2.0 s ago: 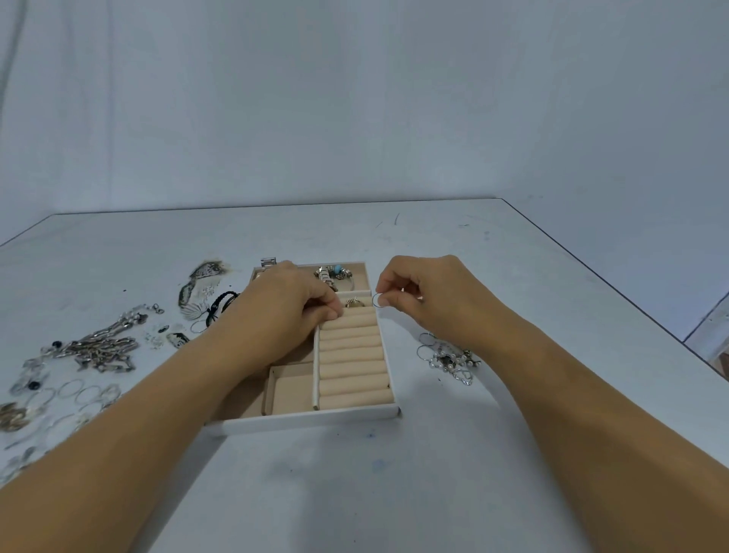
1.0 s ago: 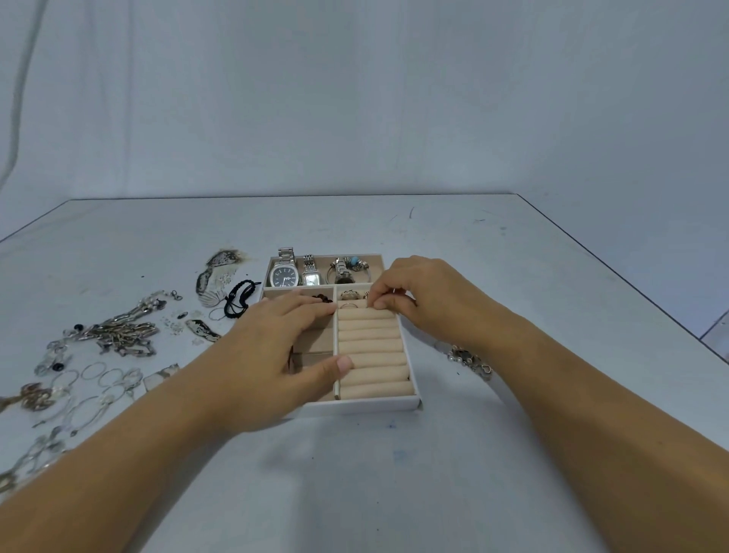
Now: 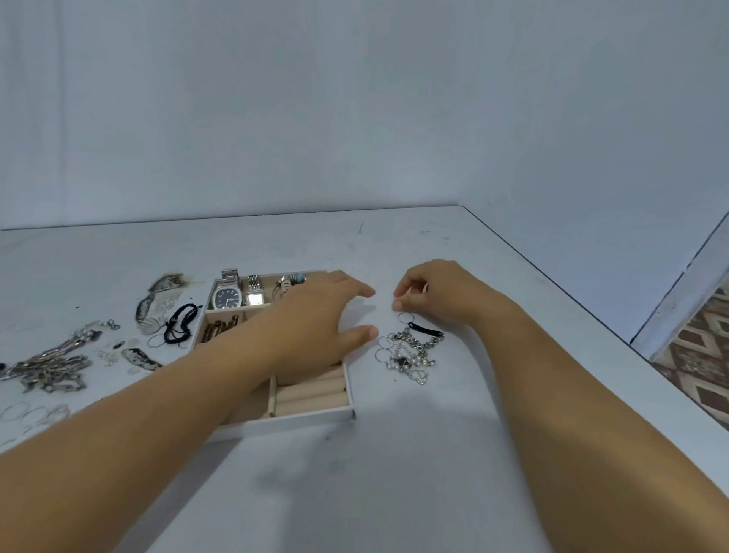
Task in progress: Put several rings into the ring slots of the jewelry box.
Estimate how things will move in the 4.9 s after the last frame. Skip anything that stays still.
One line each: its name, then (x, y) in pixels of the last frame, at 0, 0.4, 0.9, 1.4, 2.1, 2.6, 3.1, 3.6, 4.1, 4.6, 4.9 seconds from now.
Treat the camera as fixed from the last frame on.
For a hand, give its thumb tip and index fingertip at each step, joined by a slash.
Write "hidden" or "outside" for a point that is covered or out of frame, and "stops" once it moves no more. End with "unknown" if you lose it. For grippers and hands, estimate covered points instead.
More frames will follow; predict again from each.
thin silver ring: (400, 307) (406, 298) (422, 283) (407, 277) (336, 305) (323, 324) (319, 319) (306, 330) (308, 336) (316, 334) hidden
thin silver ring: (406, 318) (406, 318) (406, 316) (366, 288) (278, 326) (291, 326) (298, 334) (295, 333) (295, 333) (295, 333) hidden
left hand: (381, 326)/(378, 285) (396, 318)/(395, 309) (413, 311)/(410, 307) (369, 284)/(366, 279) (276, 312)/(283, 313) (292, 315)/(298, 313) (297, 325)/(303, 325) (301, 363)/(302, 311) (299, 364)/(299, 312) (317, 355)/(313, 304) (374, 335)/(371, 299)
right hand: (391, 306)/(397, 299) (404, 295)/(414, 294) (425, 282)/(420, 282) (407, 275)/(407, 272) (340, 299)/(342, 299) (326, 312)/(325, 313) (323, 310)/(323, 310) (310, 323)/(310, 321) (309, 329)/(308, 328) (396, 287)/(396, 284) (434, 321)/(431, 319)

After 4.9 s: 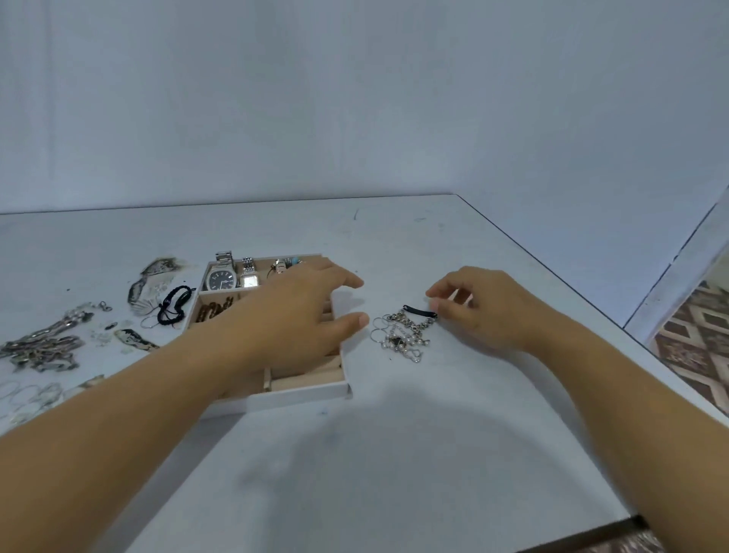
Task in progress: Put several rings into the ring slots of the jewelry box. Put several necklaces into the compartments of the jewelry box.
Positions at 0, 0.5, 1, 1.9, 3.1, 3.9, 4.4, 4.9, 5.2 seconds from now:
chain bracelet with black plate: (415, 317) (414, 322) (417, 295) (415, 270) (360, 286) (181, 296) (195, 325) (212, 343) (202, 347)
silver chain with black clover charm: (400, 342) (400, 342) (400, 342) (400, 342) (395, 303) (255, 292) (262, 292) (252, 294) (226, 290)
left hand: (370, 312)/(367, 279) (407, 314)/(405, 290) (430, 307)/(422, 286) (405, 271)/(407, 269) (363, 270)/(361, 261) (174, 277)/(176, 262) (195, 303)/(190, 292) (211, 336)/(214, 330) (168, 310)/(182, 290)
right hand: (429, 302)/(427, 301) (430, 316)/(428, 314) (428, 276)/(422, 276) (439, 276)/(435, 271) (406, 277)/(395, 273) (252, 246)/(243, 244) (255, 247)/(245, 238) (241, 253)/(230, 242) (218, 258)/(206, 247)

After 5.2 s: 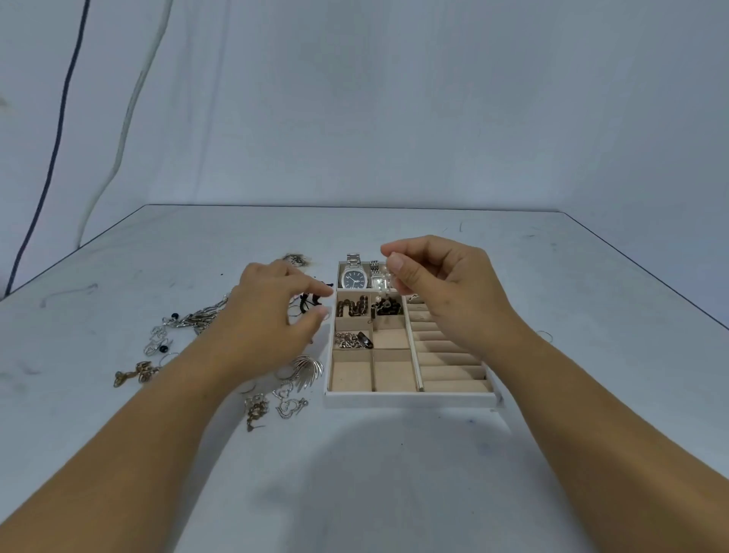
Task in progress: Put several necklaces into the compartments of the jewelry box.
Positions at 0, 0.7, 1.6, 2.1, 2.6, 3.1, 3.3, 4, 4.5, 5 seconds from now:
silver chain with black clover charm: (388, 291) (351, 327) stops
black cord bracelet: (311, 299) (311, 299) (295, 278) (204, 315) (228, 319) (335, 303) (351, 305) (401, 328) (399, 335) (391, 334)
silver fan-shaped earring: (305, 372) (305, 372) (305, 372) (294, 371) (301, 339) (398, 295) (410, 286) (421, 281) (419, 284) (405, 307)
left hand: (327, 303)/(336, 286) (311, 323)/(321, 299) (293, 288)/(297, 291) (201, 333)/(202, 339) (218, 344)/(224, 343) (321, 312)/(326, 315) (330, 306)/(337, 312) (404, 332)/(405, 330) (397, 329)/(399, 318) (362, 357)/(369, 306)
right hand: (390, 261)/(382, 250) (341, 323)/(337, 318) (344, 314)/(344, 318) (288, 364)/(278, 350) (302, 335)/(302, 334) (407, 297)/(402, 293) (422, 290)/(416, 286) (435, 282)/(431, 280) (432, 285)/(428, 281) (419, 303)/(409, 298)

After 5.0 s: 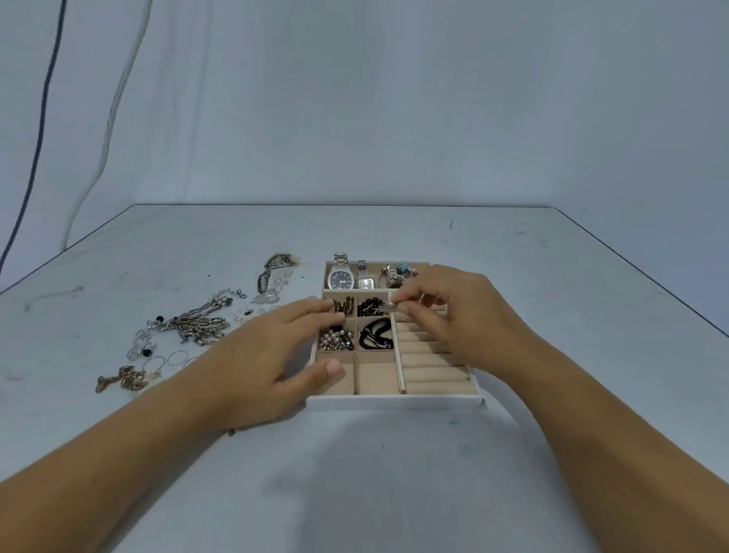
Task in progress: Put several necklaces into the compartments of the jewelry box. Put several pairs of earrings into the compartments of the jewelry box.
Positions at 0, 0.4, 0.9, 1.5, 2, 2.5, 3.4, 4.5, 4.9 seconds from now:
silver fan-shaped earring: (388, 308) (374, 328) (369, 338) stops
silver fan-shaped earring: (212, 298) (212, 298) (212, 298) (212, 298) (214, 298) (227, 300) (207, 293) (363, 321) (372, 319)
silver link bracelet: hidden hidden hidden (216, 300) (216, 300) (216, 300) (216, 300) (239, 290) (276, 269)
left hand: (341, 360)/(351, 308) (333, 360)/(349, 306) (331, 357)/(345, 309) (165, 324)/(174, 303) (165, 330)/(172, 309) (183, 328)/(190, 301) (187, 331)/(195, 305) (234, 275)/(236, 278) (265, 238)/(269, 239)
right hand: (401, 305)/(392, 299) (383, 322)/(375, 319) (370, 330)/(386, 348) (264, 296)/(259, 289) (259, 295)/(259, 290) (265, 296)/(267, 288) (251, 292)/(250, 280) (373, 330)/(370, 317) (375, 324)/(374, 312)

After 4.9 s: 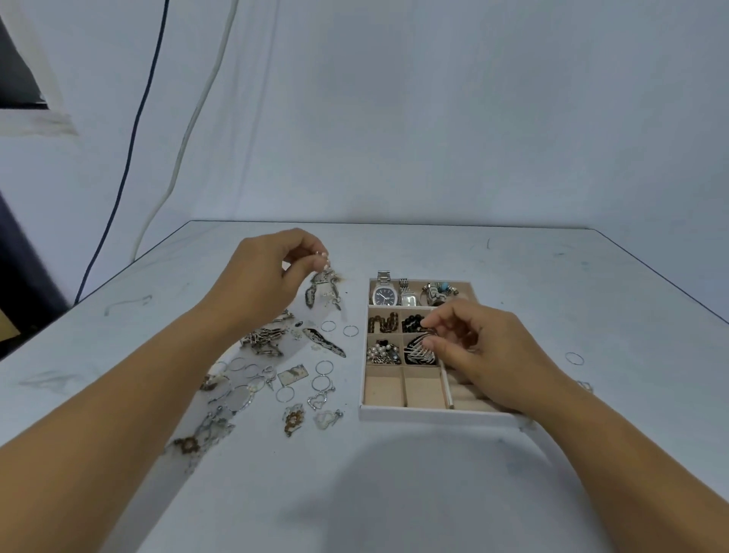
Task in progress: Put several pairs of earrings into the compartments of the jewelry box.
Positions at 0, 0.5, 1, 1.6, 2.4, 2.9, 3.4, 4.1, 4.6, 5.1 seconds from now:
silver fan-shaped earring: (431, 335) (451, 326) (454, 326) (451, 331) (418, 351) (412, 352) (419, 354) stops
silver link bracelet: (331, 285) (406, 317) (426, 323) (416, 348) (386, 351) stops
beaded silver hoop earring: (239, 397) (239, 397) (239, 397) (239, 397) (239, 397) (239, 397) (239, 397) (239, 397) (239, 397) (234, 372)
left hand: (324, 256)/(326, 258) (408, 306)/(414, 304) (425, 309)/(431, 308) (421, 343)/(426, 328) (393, 385)/(393, 333) (393, 384)/(393, 334) (323, 320)/(329, 316) (193, 397)/(217, 383) (249, 396)/(266, 376) (239, 366)/(238, 363)
right hand: (423, 340)/(423, 329) (452, 325)/(453, 313) (456, 323)/(455, 312) (449, 329)/(451, 316) (416, 339)/(414, 338) (407, 345)/(408, 337) (368, 367)/(362, 334) (326, 374)/(322, 350) (334, 380)/(329, 361) (327, 379)/(324, 361)

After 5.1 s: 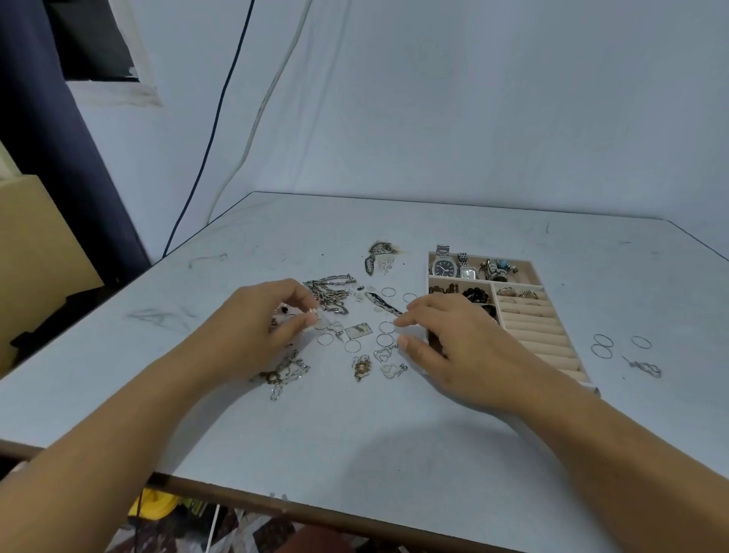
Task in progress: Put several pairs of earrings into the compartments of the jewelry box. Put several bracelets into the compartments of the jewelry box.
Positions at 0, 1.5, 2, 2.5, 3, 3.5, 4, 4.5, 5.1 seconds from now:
beaded silver hoop earring: (311, 320) (313, 293) (443, 329) (447, 308) (450, 315) (445, 314) (445, 314) (445, 314) hidden
beaded silver hoop earring: hidden (419, 283) (495, 305) (487, 301) (487, 299) (481, 293) (448, 286) (436, 291) hidden
left hand: (317, 315)/(316, 312) (318, 284)/(319, 277) (448, 312)/(453, 307) (452, 296)/(453, 292) (452, 307)/(448, 305) (405, 310)/(409, 292) (403, 332)/(405, 310) (403, 332)/(406, 308) (293, 288)/(296, 269)
right hand: (398, 333)/(391, 319) (421, 270)/(413, 266) (496, 294)/(484, 289) (489, 291)/(478, 285) (493, 291)/(482, 283) (487, 282)/(477, 275) (447, 273)/(443, 271) (431, 281)/(435, 286) (347, 276)/(343, 269)

